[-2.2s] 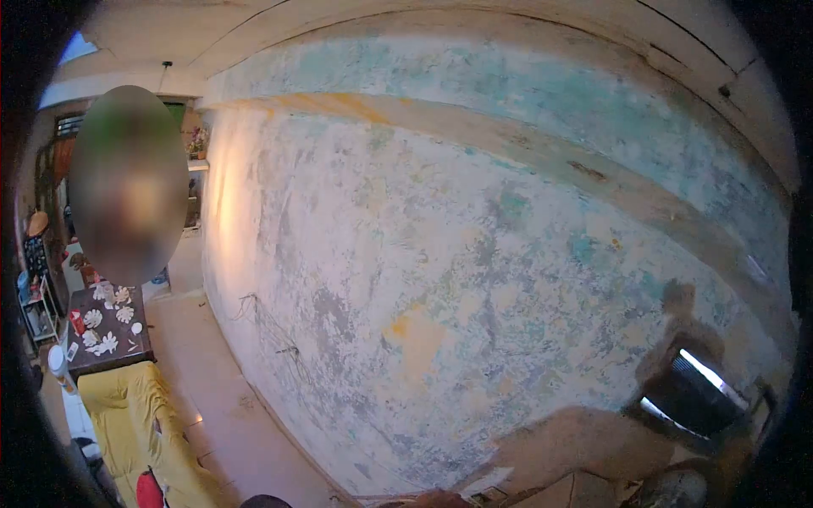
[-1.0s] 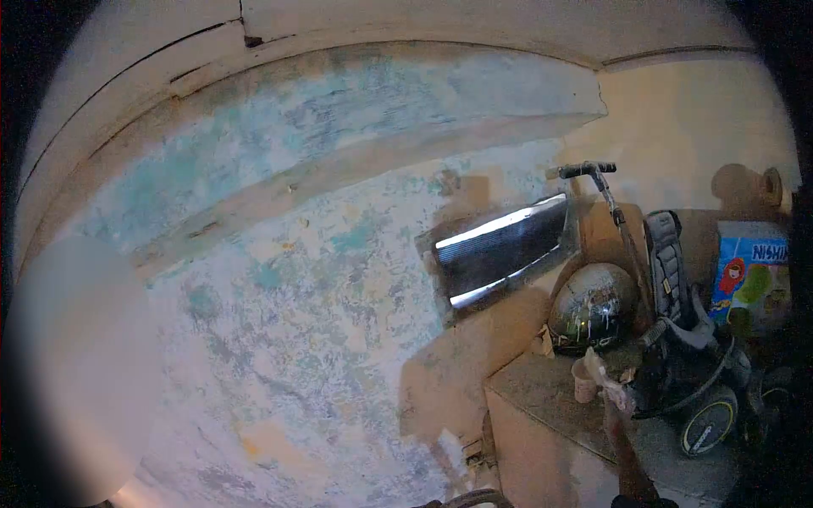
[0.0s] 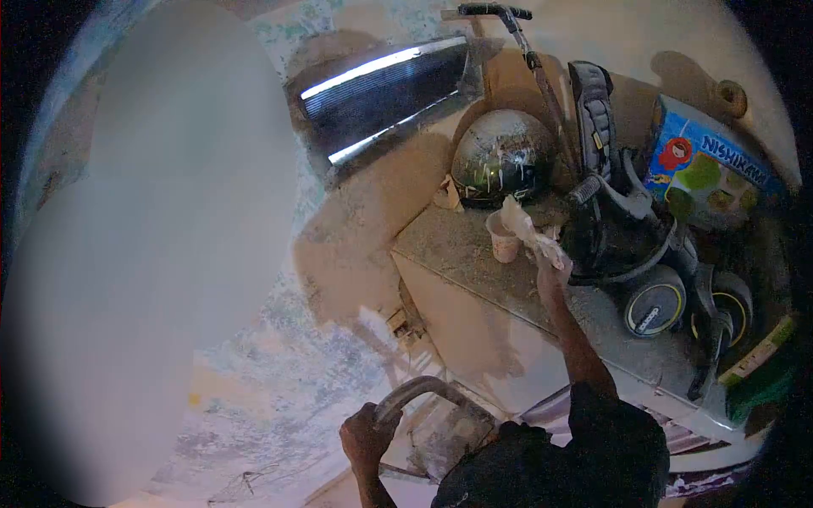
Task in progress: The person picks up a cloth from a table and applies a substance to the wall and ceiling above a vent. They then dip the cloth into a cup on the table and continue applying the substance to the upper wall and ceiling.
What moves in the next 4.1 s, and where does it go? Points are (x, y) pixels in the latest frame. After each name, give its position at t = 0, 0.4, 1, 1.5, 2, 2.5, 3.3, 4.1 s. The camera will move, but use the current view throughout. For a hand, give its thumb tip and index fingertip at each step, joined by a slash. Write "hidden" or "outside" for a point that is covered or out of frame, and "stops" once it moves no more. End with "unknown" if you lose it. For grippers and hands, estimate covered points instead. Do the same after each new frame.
paint-covered wide brush: (527, 230) (525, 235) outside hidden outside outside hidden hidden
left hand: (401, 414)/(378, 415) (398, 415)/(376, 413) (396, 420)/(377, 418) (405, 425)/(381, 415) (423, 413)/(402, 391) (421, 415)/(403, 405) (409, 401)/(393, 399) (403, 398)/(389, 400)
right hand: (543, 248)/(542, 241) (529, 240)/(531, 234) outside unknown

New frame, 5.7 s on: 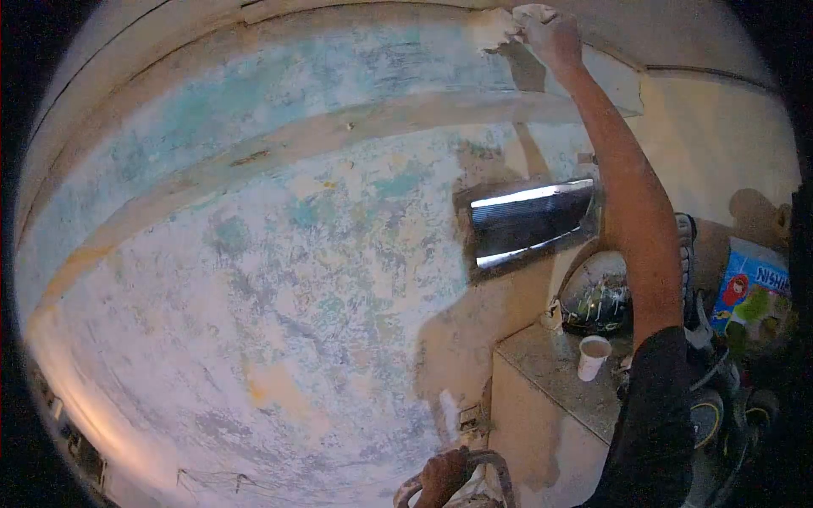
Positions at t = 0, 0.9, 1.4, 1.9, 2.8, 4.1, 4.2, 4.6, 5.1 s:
paint-covered wide brush: (511, 24) (277, 28) (446, 14) (473, 4) (465, 20) (520, 44) (472, 37) (357, 26) (348, 32)
right hand: (517, 18)/(520, 20) (273, 13)/(282, 18) outside/(475, 4) (468, 29)/(470, 16) (494, 12)/(490, 11) (516, 59)/(517, 57) (463, 47)/(472, 46) (344, 51)/(359, 47) (349, 25)/(349, 20)

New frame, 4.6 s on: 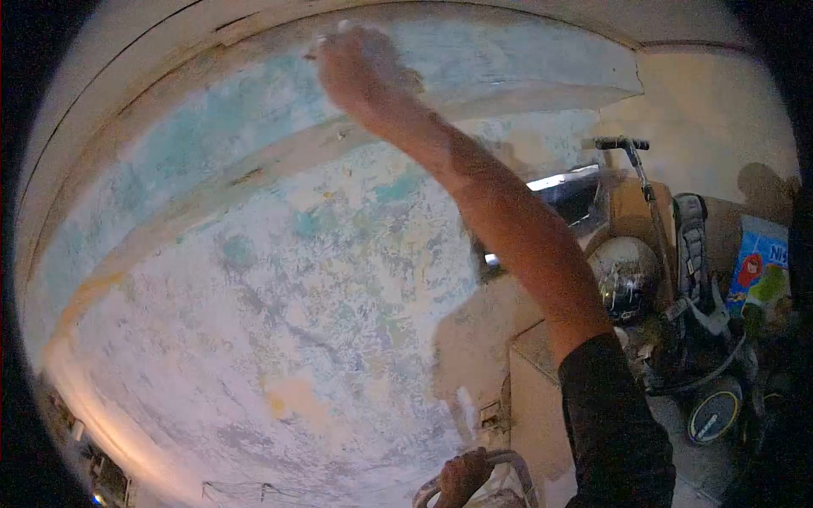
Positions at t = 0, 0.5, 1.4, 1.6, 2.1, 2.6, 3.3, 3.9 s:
paint-covered wide brush: (330, 36) (320, 43) (547, 38) (474, 40) (232, 86) (368, 75) (578, 59) (363, 43)
right hand: (320, 62)/(335, 57) (319, 37)/(320, 31) (542, 45)/(550, 46) (459, 50)/(468, 43) (230, 108)/(237, 99) (386, 65)/(382, 61) (575, 59)/(579, 57) (351, 69)/(361, 56)

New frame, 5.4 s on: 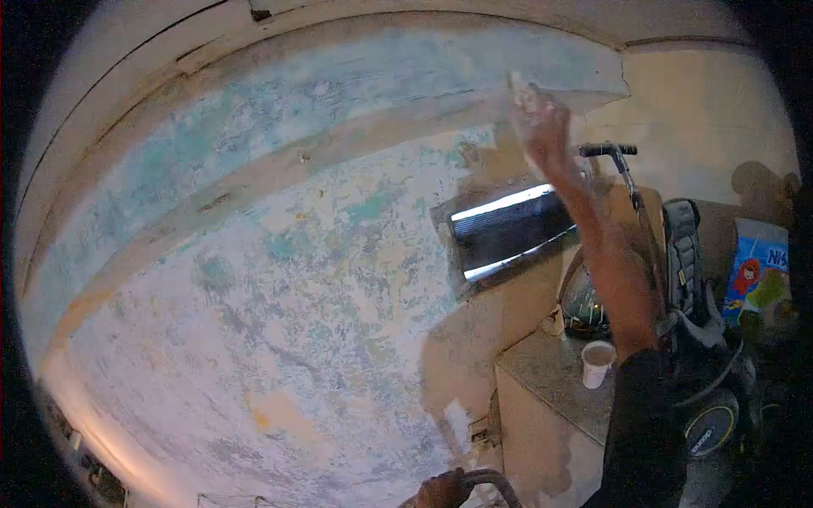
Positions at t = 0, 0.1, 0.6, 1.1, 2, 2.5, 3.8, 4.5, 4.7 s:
paint-covered wide brush: (522, 94) (490, 99) (330, 134) (573, 85) (239, 187) (440, 109) (273, 85) (291, 43) (397, 22)
right hand: (514, 104)/(525, 89) (477, 117)/(488, 96) (336, 161)/(337, 133) (558, 92)/(570, 77) (246, 211)/(245, 186) (459, 122)/(460, 106) (262, 105)/(274, 94) (307, 24)/(307, 25) (406, 9)/(410, 5)

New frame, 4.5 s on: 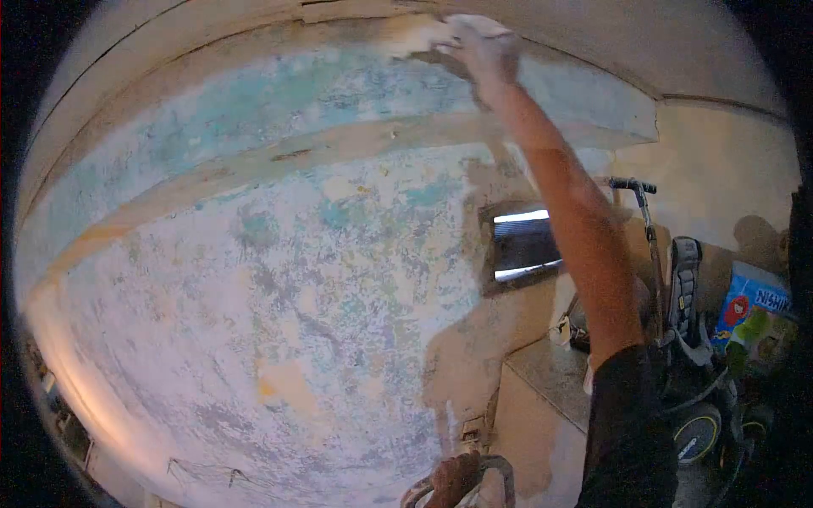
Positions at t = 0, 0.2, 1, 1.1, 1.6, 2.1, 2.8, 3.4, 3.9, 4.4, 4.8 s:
paint-covered wide brush: (429, 32) (511, 44) (272, 46) (249, 51) (424, 73) (576, 96) (305, 100) (506, 75) (592, 73) (426, 41) (304, 46)
right hand: (452, 22)/(447, 21) (523, 37)/(523, 34) (276, 60)/(283, 59) (247, 67)/(253, 66) (438, 66)/(435, 58) (570, 97)/(576, 93) (301, 122)/(303, 121) (530, 73)/(527, 67) (583, 77)/(591, 68) (422, 56)/(427, 53) (299, 65)/(298, 67)

